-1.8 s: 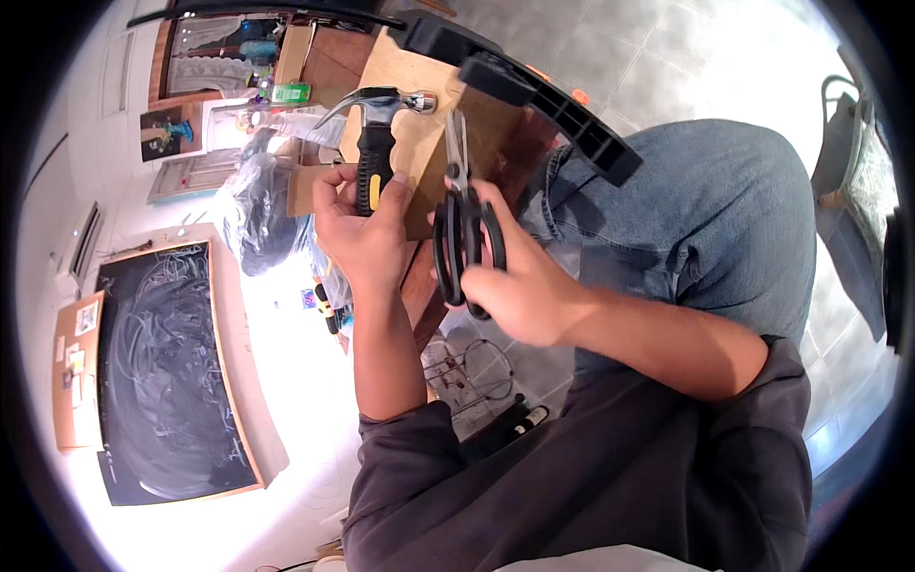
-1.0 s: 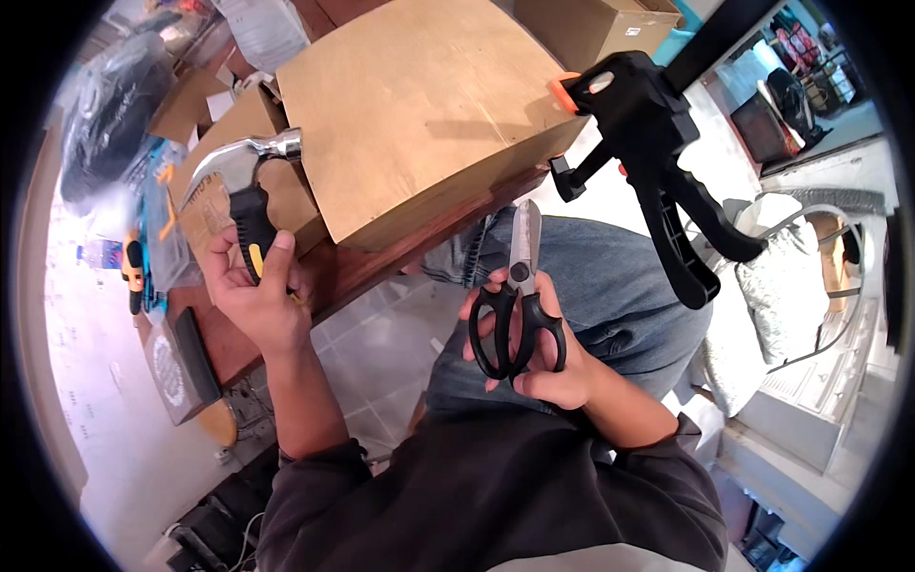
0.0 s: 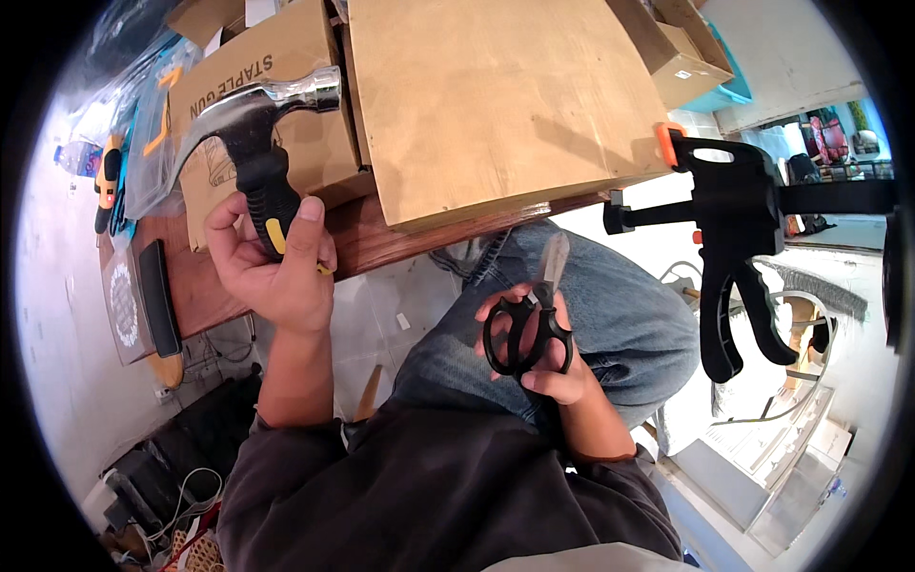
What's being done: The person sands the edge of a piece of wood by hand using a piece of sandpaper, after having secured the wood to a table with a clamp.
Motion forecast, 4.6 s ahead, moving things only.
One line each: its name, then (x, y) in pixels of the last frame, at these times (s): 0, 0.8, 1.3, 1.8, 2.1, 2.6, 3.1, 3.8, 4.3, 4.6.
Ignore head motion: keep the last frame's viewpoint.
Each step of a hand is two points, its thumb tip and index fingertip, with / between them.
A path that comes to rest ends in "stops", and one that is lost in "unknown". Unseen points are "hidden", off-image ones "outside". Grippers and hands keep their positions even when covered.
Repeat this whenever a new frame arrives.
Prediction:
claw hammer with black and yellow handle: (262, 169) (462, 34) (473, 58) (473, 58) (473, 58) (473, 58) (473, 58) (473, 58) (473, 58) (461, 50)
black-handled scissors: (538, 310) (527, 235) (551, 248) (561, 242) (562, 234) (557, 227) (561, 227) (566, 226) (571, 234) (575, 234)
left hand: (308, 201)/(251, 194) (434, 86)/(408, 52) (445, 168)/(416, 118) (489, 256)/(490, 217) (485, 238)/(486, 200) (477, 229)/(485, 194) (486, 231)/(498, 195) (487, 229)/(501, 194) (426, 118)/(398, 57) (456, 76)/(410, 43)
right hand: (529, 383)/(517, 282) (486, 344)/(512, 176) (523, 354)/(537, 189) (560, 351)/(545, 189) (574, 338)/(545, 186) (545, 298)/(544, 195) (556, 290)/(544, 196) (549, 303)/(544, 194) (556, 312)/(540, 188) (574, 323)/(533, 181)

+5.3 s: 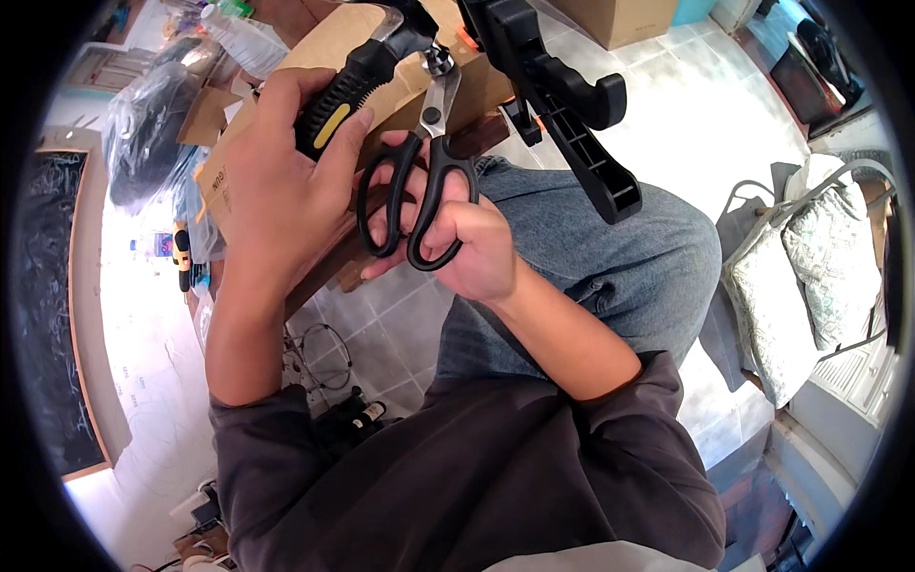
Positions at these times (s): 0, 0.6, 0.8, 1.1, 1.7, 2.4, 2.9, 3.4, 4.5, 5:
claw hammer with black and yellow handle: (365, 71) (355, 53) (366, 65) (365, 62) (339, 83) (365, 68) (366, 69) (367, 75) (348, 66) (313, 86)
black-handled scissors: (425, 157) (426, 157) (420, 158) (423, 157) (416, 179) (422, 207) (430, 200) (432, 198) (428, 249) (408, 267)
left hand: (355, 110)/(323, 83) (351, 95)/(320, 71) (354, 106)/(324, 80) (360, 105)/(330, 80) (342, 123)/(309, 104) (358, 108)/(328, 79) (355, 109)/(328, 80) (359, 119)/(334, 92) (326, 76)/(317, 75) (288, 312)/(278, 309)
right hand: (438, 235)/(391, 139) (437, 234)/(395, 137) (432, 234)/(390, 138) (430, 231)/(392, 135) (409, 246)/(404, 141) (419, 276)/(407, 175) (417, 249)/(419, 167) (419, 252)/(418, 165) (443, 316)/(393, 210) (450, 335)/(386, 238)

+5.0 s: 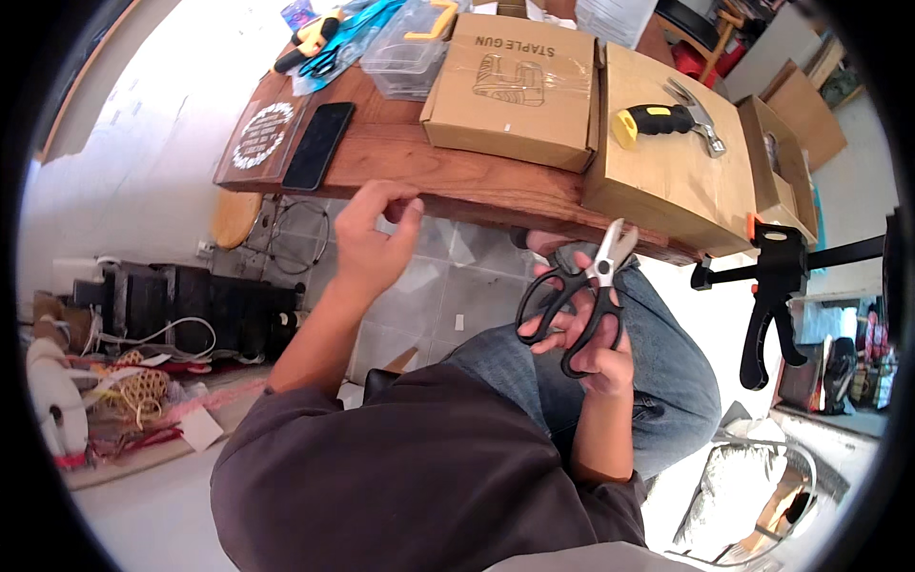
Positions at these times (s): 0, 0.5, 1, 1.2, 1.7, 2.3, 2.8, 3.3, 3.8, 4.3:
black-handled scissors: (590, 290) (570, 286) (564, 308) (569, 320) (570, 343) (565, 344) (573, 340) (569, 326) (552, 346) (560, 347)
left hand: (424, 205)/(419, 194) (498, 142)/(507, 127) (530, 293)/(530, 293) (542, 320)/(539, 321) (567, 346)/(566, 342) (559, 344)/(569, 338) (557, 354)/(576, 331) (557, 344)/(563, 307) (517, 374)/(528, 338) (527, 384)/(518, 354)
right hand: (584, 365)/(580, 250) (571, 352)/(557, 252) (558, 318)/(555, 285) (565, 325)/(559, 309) (572, 347)/(572, 342) (566, 347)/(566, 344) (581, 341)/(579, 340) (591, 331)/(589, 330) (622, 315)/(621, 309) (618, 327)/(619, 323)

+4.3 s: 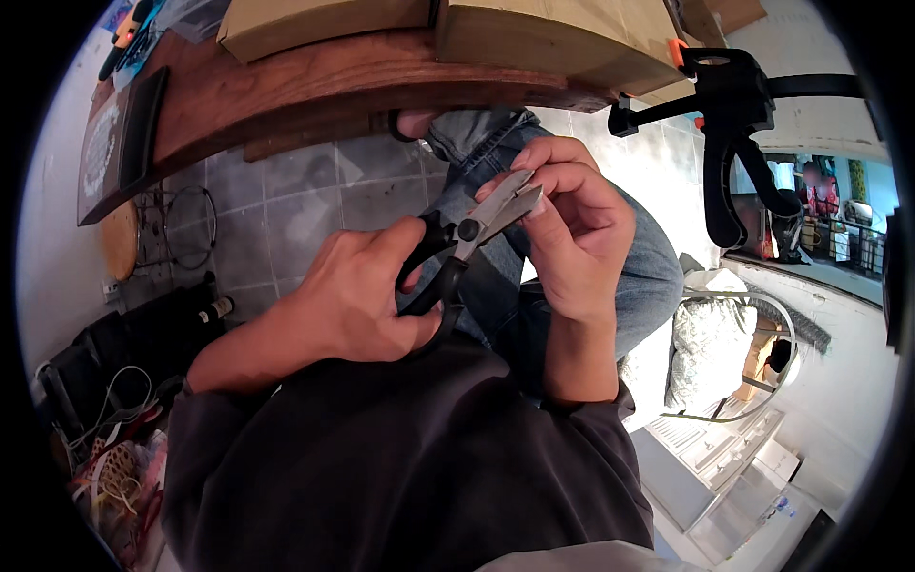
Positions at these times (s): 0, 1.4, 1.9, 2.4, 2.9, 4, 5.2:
black-handled scissors: (457, 243) (517, 49) (519, 46) (526, 40) (532, 53) (528, 42) (524, 43)
left hand: (433, 301)/(406, 268) (508, 98)/(480, 109) (512, 107)/(481, 115) (519, 103)/(490, 114) (512, 112)/(485, 114) (522, 111)/(485, 110) (513, 114)/(482, 112)
right hand: (523, 197)/(521, 191) (578, 2)/(571, 6) (571, 2)/(567, 8) (577, 1)/(573, 4) (576, 4)/(572, 8) outside outside

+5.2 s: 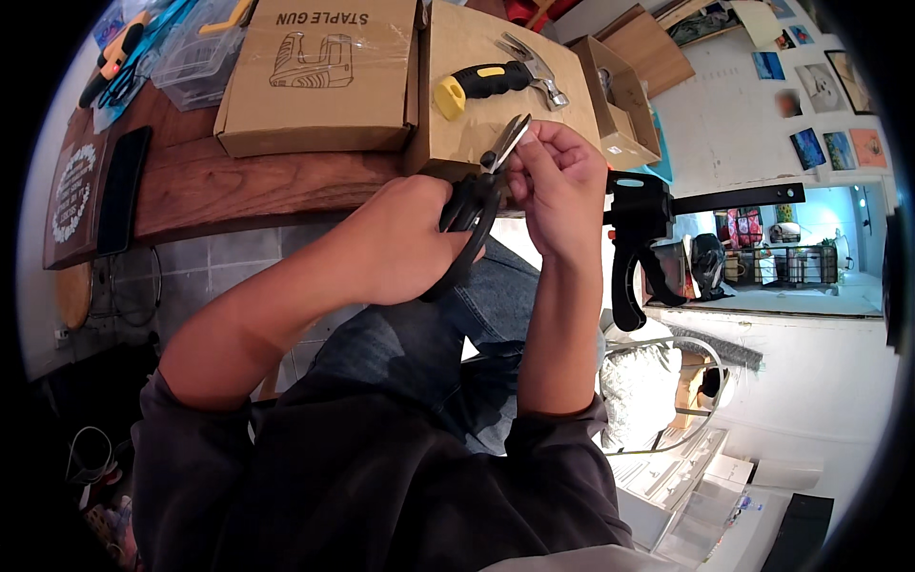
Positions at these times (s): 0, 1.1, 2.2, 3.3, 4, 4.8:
black-handled scissors: (483, 186) (476, 83) (510, 51) (476, 194) (469, 196) (469, 185)
left hand: (471, 249)/(446, 243) (515, 166)/(484, 139) (518, 126)/(499, 90) (448, 247)/(421, 234) (430, 243)/(411, 224) (442, 241)/(433, 229)
right hand: (524, 132)/(515, 135) (521, 182)/(526, 180) (518, 134)/(509, 141) (544, 145)/(534, 149) (544, 157)/(541, 155) (535, 142)/(529, 143)

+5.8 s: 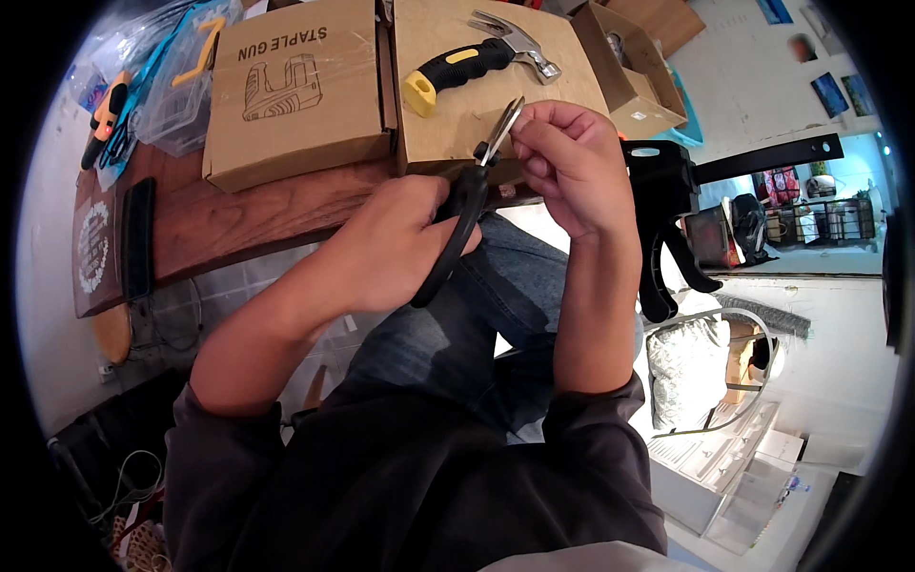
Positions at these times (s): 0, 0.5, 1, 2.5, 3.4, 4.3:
black-handled scissors: (473, 179) (478, 183) (475, 180) (468, 176) (192, 218) (211, 244)
left hand: (461, 232)/(454, 233) (476, 236)/(458, 238) (480, 231)/(457, 243) (477, 220)/(457, 241) (207, 234)/(181, 239) (523, 160)/(530, 143)
right hand: (518, 126)/(513, 125) (518, 134)/(513, 136) (518, 132)/(512, 132) (524, 124)/(529, 121) (515, 124)/(514, 126) (530, 173)/(523, 173)

